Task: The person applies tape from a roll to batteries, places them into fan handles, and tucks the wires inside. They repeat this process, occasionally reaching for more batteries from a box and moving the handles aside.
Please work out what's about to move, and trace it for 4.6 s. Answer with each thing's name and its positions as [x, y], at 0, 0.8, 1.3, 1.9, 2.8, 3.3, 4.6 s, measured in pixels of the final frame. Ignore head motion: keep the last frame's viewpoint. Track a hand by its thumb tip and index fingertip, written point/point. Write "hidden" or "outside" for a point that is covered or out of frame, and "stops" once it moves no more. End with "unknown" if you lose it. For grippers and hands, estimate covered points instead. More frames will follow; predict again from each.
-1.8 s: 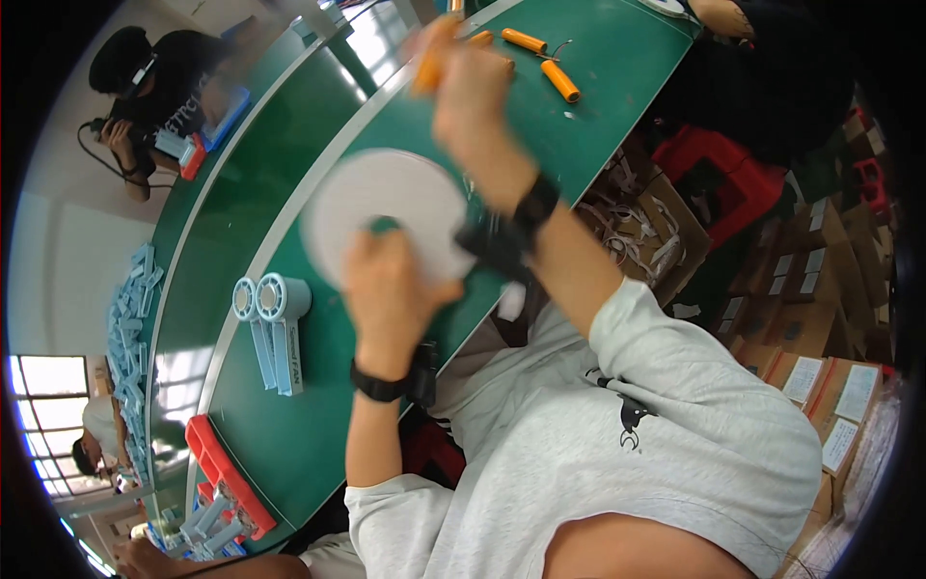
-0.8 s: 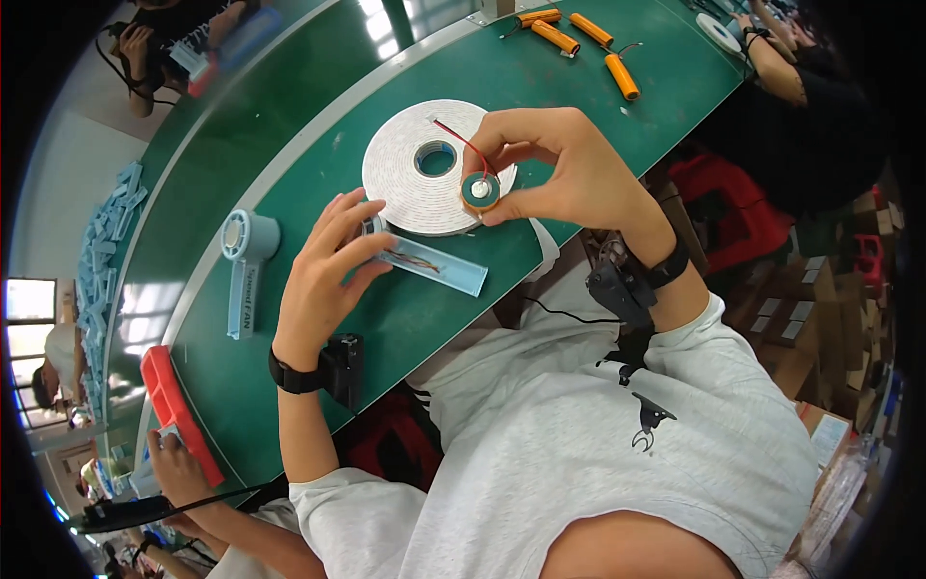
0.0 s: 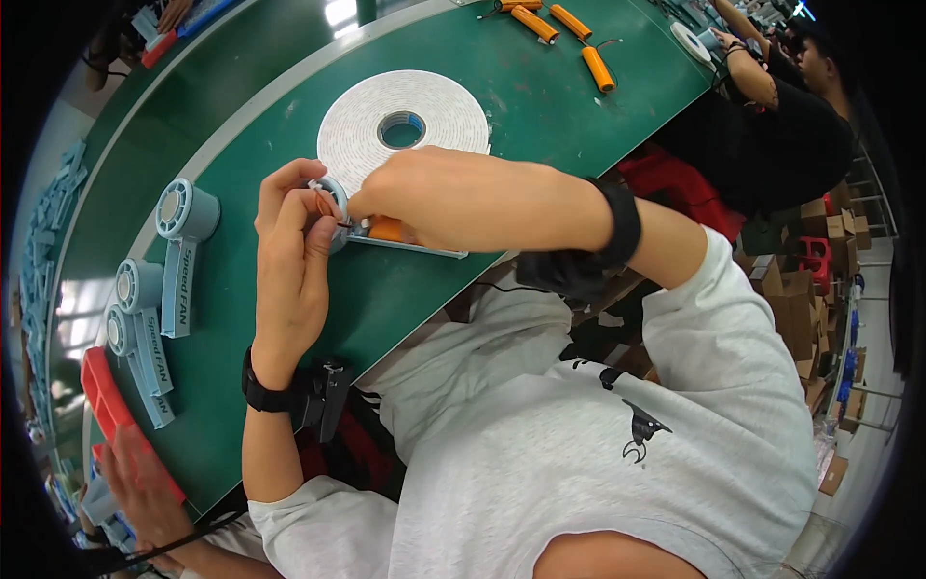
white foam tape roll: [402, 135] [402, 135] [545, 225] [429, 234] [395, 228] [396, 236] [390, 215]
orange battery with wires: [396, 229] [378, 115] [461, 137] [461, 137] [461, 137] [461, 137] hidden
orange battery with wires: [598, 68] [598, 68] [622, 225] [565, 286] [471, 203] [537, 128] [430, 353]
light blue fan housing: [369, 229] [357, 122] [442, 145] [442, 145] [442, 145] [442, 145] hidden
light blue fan housing: [182, 249] [182, 249] [182, 249] [182, 249] [182, 249] [182, 249] [416, 365]
left hand: [343, 229]/[344, 213] [316, 142]/[306, 113] [472, 260]/[469, 209] [436, 252]/[392, 220] [435, 251]/[415, 234] [439, 268]/[410, 243] [396, 327]/[396, 323]
right hand: [415, 226]/[385, 220] [612, 127]/[617, 131] [577, 197]/[573, 190] [528, 286]/[519, 269] [458, 180]/[450, 172] [558, 100]/[558, 92] [436, 333]/[427, 323]

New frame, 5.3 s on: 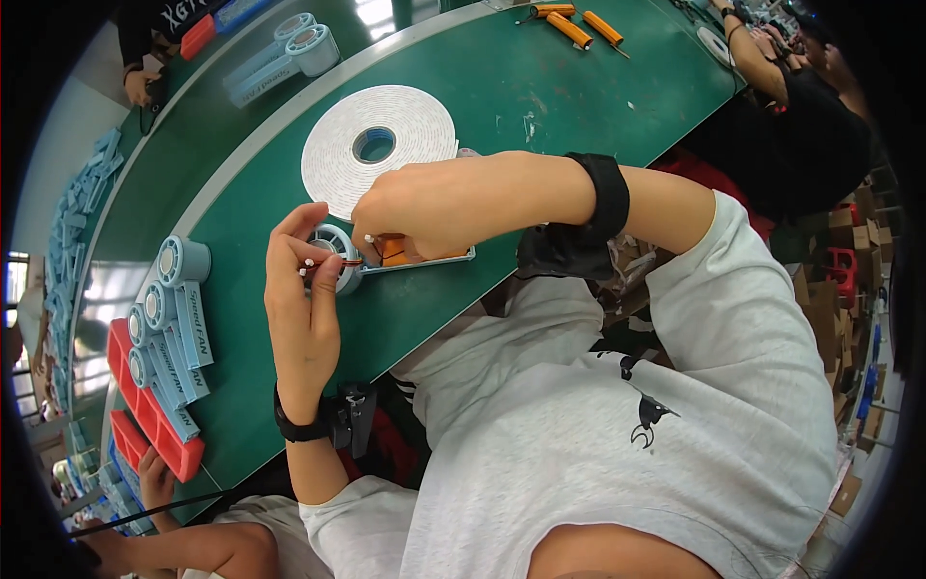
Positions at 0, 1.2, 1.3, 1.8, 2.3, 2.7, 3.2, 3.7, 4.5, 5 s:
white foam tape roll: [378, 149] [378, 149] [378, 149] [378, 149] [378, 149] [378, 149] [378, 149] [386, 129] [267, 90] [235, 96]
orange battery with wires: [405, 250] [383, 261] [379, 261] [395, 224] outside outside outside stops
orange battery with wires: [569, 29] [569, 29] [569, 29] [569, 29] [569, 29] [569, 29] [571, 33] [575, 38] [506, 37] [479, 29]
light blue fan housing: [369, 259] [361, 261] [358, 261] [369, 237] outside outside outside stops
light blue fan housing: [294, 61] [294, 61] [294, 61] [294, 61] [294, 61] outside [249, 252] stops
light blue fan housing: [278, 43] hidden hidden hidden hidden outside [213, 256] stops
left hand: [332, 258]/[329, 257] [334, 264]/[339, 249] [334, 266]/[334, 250] [334, 282]/[334, 194] outside outside [281, 239]/[205, 255] [469, 159]/[438, 83] [400, 124]/[305, 56] [372, 120]/[271, 49]
right hand: [409, 256]/[397, 238] [401, 271]/[387, 262] [398, 267]/[384, 260] [393, 243]/[371, 222] [582, 1]/[558, 10] outside outside [617, 42]/[615, 35] outside outside

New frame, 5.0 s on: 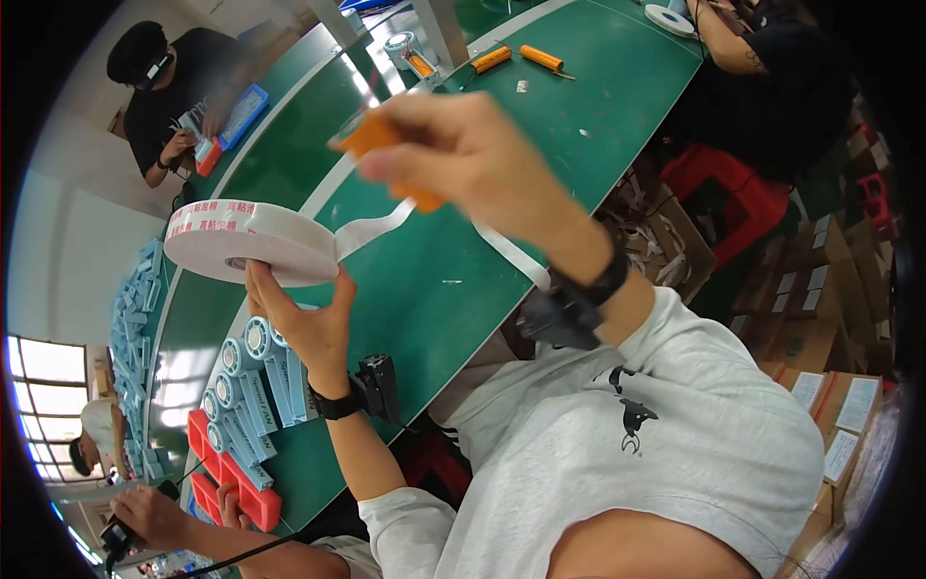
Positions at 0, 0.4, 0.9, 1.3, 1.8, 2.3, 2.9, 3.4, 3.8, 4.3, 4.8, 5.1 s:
white foam tape roll: [252, 245] [273, 232] [304, 222] [408, 192] [425, 213] stops
orange battery with wires: [394, 159] [318, 202] [361, 161] [497, 64] [538, 126] [416, 254] [397, 326] [396, 330] [387, 313] [390, 334] [393, 329] [407, 316]
light blue fan housing: [295, 355] [295, 355] [295, 355] [295, 355] [305, 354] [382, 332] [377, 332] [373, 335] [372, 336] [371, 333] [371, 334] [381, 324]
left hand: [338, 268]/[254, 248] [360, 271]/[278, 240] [386, 253]/[302, 229] [442, 259]/[401, 205] [310, 355]/[293, 296] [381, 353]/[364, 319] [369, 342]/[364, 337] [359, 328]/[352, 322] [358, 329]/[353, 319] [360, 326]/[356, 317] [356, 322]/[353, 319] [364, 321]/[356, 312]
right hand: [368, 171]/[348, 151] [302, 218]/[305, 200] [342, 147]/[332, 151] [518, 47]/[505, 49] [557, 99]/[528, 90] [425, 281]/[395, 246] [411, 337]/[392, 332] [405, 337]/[392, 329] [399, 330]/[381, 311] [413, 327]/[400, 327] [395, 328]/[389, 324] [406, 313]/[391, 305]

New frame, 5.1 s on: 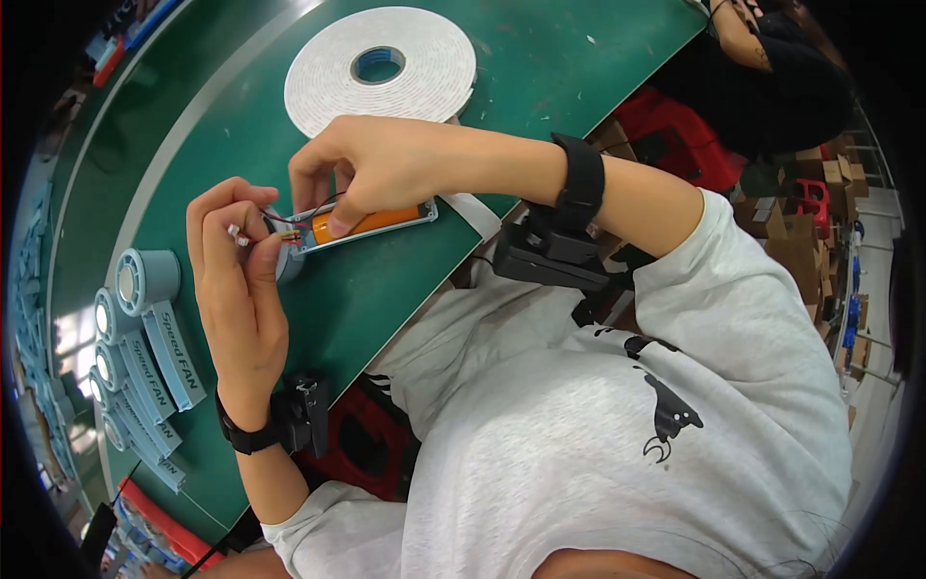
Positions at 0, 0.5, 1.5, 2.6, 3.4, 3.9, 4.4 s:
white foam tape roll: [380, 71] [380, 71] [352, 16] [139, 108] [358, 111] [368, 113] [368, 113]
orange battery with wires: [365, 221] [382, 104] hidden hidden hidden hidden hidden
orange battery with wires: outside outside [553, 72] [557, 26] outside outside [509, 184]
light blue fan housing: [321, 234] [295, 142] hidden hidden hidden hidden hidden
light blue fan housing: [156, 310] [156, 310] [156, 310] [156, 310] [156, 310] [149, 331] [326, 339]
left hand: [275, 237]/[262, 220] [229, 211]/[210, 102] [456, 86]/outside [287, 108]/[134, 73] [416, 160]/[354, 59] [136, 292]/[99, 241] [313, 369]/[280, 318]
right hand: [346, 224]/[319, 212] [486, 80]/[436, 59] [613, 63]/[586, 67] [651, 49]/[590, 6] unknown

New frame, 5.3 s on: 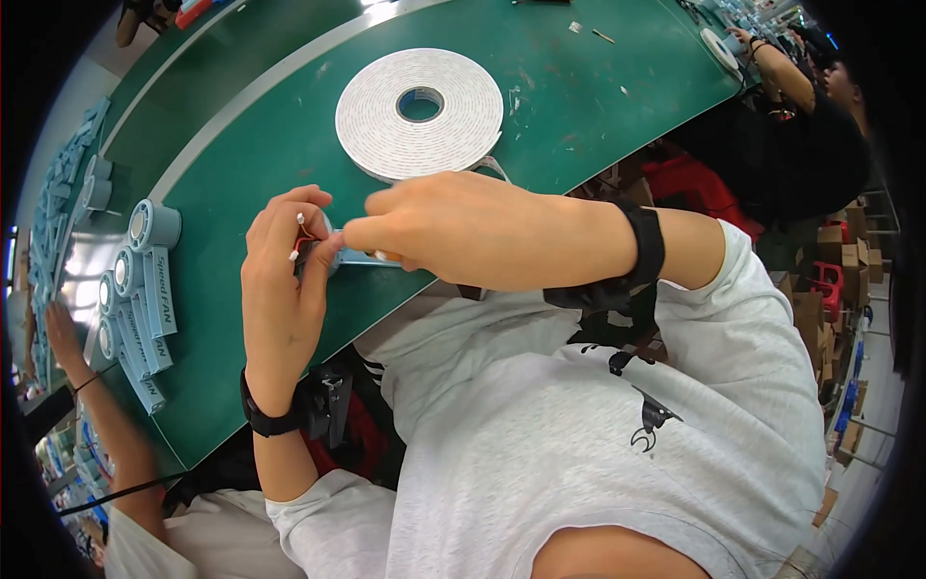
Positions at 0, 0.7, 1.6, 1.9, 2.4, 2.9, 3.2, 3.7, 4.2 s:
white foam tape roll: [420, 113] [420, 113] [437, 83] [358, 45] [223, 61] [291, 61] [322, 60] [450, 87] [450, 87]
orange battery with wires: [407, 261] [446, 204] outside stops
orange battery with wires: outside outside [584, 5] [520, 85] [546, 110] outside outside [700, 28] [621, 30]
light blue fan housing: [350, 250] [387, 210] outside stops
light blue fan housing: [94, 197] [94, 197] [94, 197] [94, 197] [94, 197] [94, 197] [94, 197] [94, 197] [206, 41]
light blue fan housing: [97, 172] [97, 172] [97, 172] [97, 172] [97, 172] [97, 172] [97, 172] [97, 172] [200, 26]
left hand: [335, 241]/[323, 236] [305, 243]/[324, 172] [470, 160]/[473, 62] [450, 106]/[406, 13] [343, 71]/[237, 29] [402, 107]/[336, 29] [444, 98]/[381, 21] [432, 42]/[443, 0] [190, 60]/[189, 36]
right hand: [411, 250]/[381, 249] [433, 173]/[420, 145] outside [553, 42]/[549, 77] [563, 110]/[556, 84] outside outside [710, 16]/outside [629, 7]/[655, 1]

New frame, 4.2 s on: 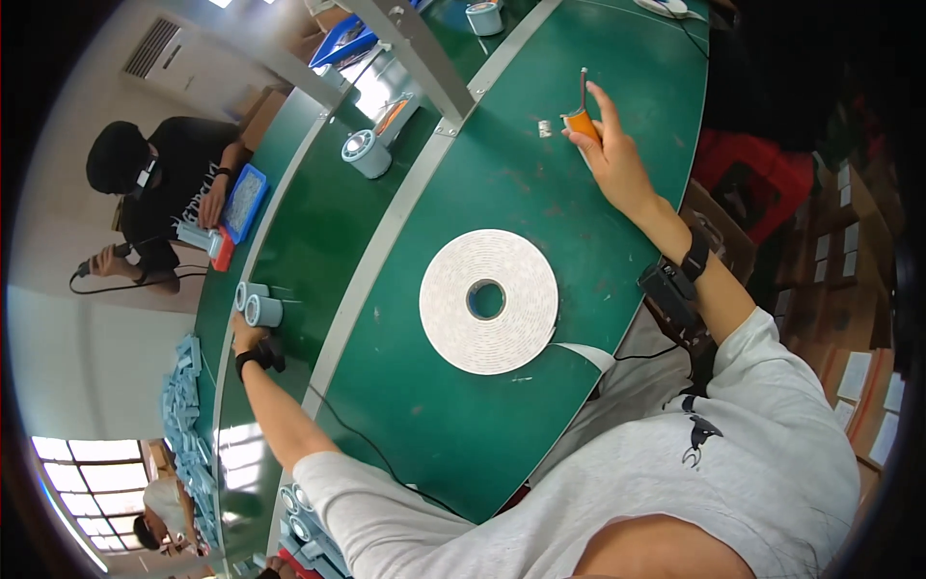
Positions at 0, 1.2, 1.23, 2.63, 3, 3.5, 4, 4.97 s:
orange battery with wires: [583, 130] [558, 451] [562, 454] [510, 464] [514, 486] [508, 461] [511, 442] hidden
light blue fan housing: [263, 314] [486, 461] [486, 461] [482, 460] [479, 461] [481, 458] [487, 446] hidden
light blue fan housing: [247, 300] [349, 458] [349, 458] [349, 458] [349, 458] [349, 458] [349, 458] hidden
left hand: [261, 331]/[244, 309] [479, 451]/[457, 423] [486, 465]/[470, 437] [458, 457]/[452, 460] [456, 459]/[453, 462] [459, 454]/[455, 460] [467, 447]/[458, 434] [284, 341]/[259, 339]
right hand: [573, 130]/[588, 91] [561, 429]/[535, 402] [560, 431]/[534, 404] [499, 450]/[496, 443] [521, 471]/[527, 468] [498, 446]/[496, 442] [507, 435]/[480, 420] [765, 306]/[765, 289]

